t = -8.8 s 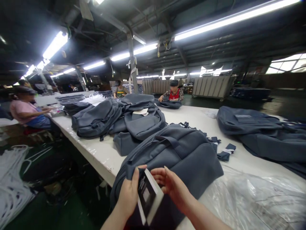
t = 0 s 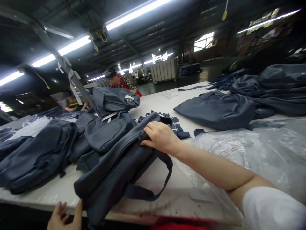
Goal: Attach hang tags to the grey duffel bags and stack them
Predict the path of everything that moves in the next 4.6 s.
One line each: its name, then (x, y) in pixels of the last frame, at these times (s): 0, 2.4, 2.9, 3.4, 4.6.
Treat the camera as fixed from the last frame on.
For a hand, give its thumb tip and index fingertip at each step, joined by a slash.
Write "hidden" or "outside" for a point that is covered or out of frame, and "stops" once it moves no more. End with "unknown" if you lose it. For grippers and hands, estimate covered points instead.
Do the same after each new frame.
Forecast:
grey duffel bag: (122, 166) (135, 171) (129, 181) (126, 180) (128, 186)
folded grey shoulder strap: hidden hidden (34, 173) (104, 217) outside
right hand: (141, 142)/(147, 133) (175, 121)/(177, 120) (55, 182)/(60, 171) (114, 210)/(117, 200) outside/(107, 229)

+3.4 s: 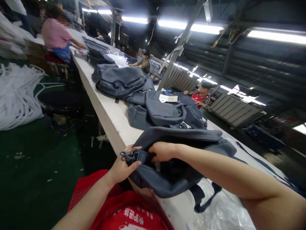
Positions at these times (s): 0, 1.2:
folded grey shoulder strap: (141, 157) (136, 164)
left hand: (139, 160)/(140, 148) (118, 153)/(122, 158)
right hand: (152, 162)/(152, 158) (142, 166)/(143, 166)

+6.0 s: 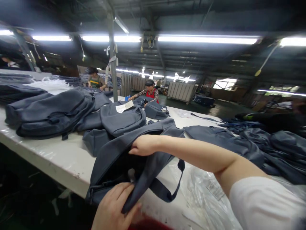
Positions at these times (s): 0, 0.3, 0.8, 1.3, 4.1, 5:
grey duffel bag: (134, 163) (148, 161) (149, 160) (147, 161) (138, 154) (138, 154)
black and white hang tags: hidden hidden hidden hidden (226, 199) (171, 207)
left hand: (137, 203)/(135, 188) (162, 151)/(161, 144) (171, 135)/(165, 130) (157, 130)/(158, 127) (189, 204)/(183, 170) (171, 188)/(172, 193)
right hand: (133, 155)/(132, 154) (174, 130)/(164, 121) (177, 139)/(165, 124) (164, 139)/(162, 129) (236, 185)/(244, 195) (173, 204)/(173, 186)

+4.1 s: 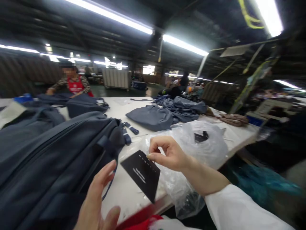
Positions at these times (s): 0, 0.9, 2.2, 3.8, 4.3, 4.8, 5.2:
grey duffel bag: (55, 166) (55, 166) (55, 166) (55, 166) (55, 166) (55, 166) (27, 197)
black and white hang tags: (142, 174) (114, 211) (117, 203) hidden hidden outside outside
left hand: (118, 203)/(110, 169) (109, 193)/(115, 193) (113, 204)/(122, 190) unknown
right hand: (146, 155)/(153, 158) (115, 206)/(114, 186) (116, 204)/(118, 203) unknown

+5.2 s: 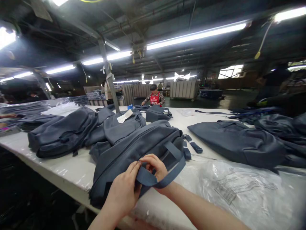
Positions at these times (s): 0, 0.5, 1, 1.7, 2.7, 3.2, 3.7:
black and white hang tags: (128, 207) (134, 201) (135, 192) (137, 186) (137, 183) (139, 179) (141, 198)
left hand: (136, 180)/(140, 163) (134, 175)/(143, 166) (130, 163)/(133, 159) (128, 158)/(131, 164) (127, 158)/(130, 163) (127, 158)/(130, 160) (133, 170)/(137, 170)
right hand: (141, 173)/(139, 163) (140, 163)/(140, 167) (151, 170)/(153, 175) outside/(129, 209) outside/(121, 215) outside/(121, 202) (148, 184)/(142, 178)

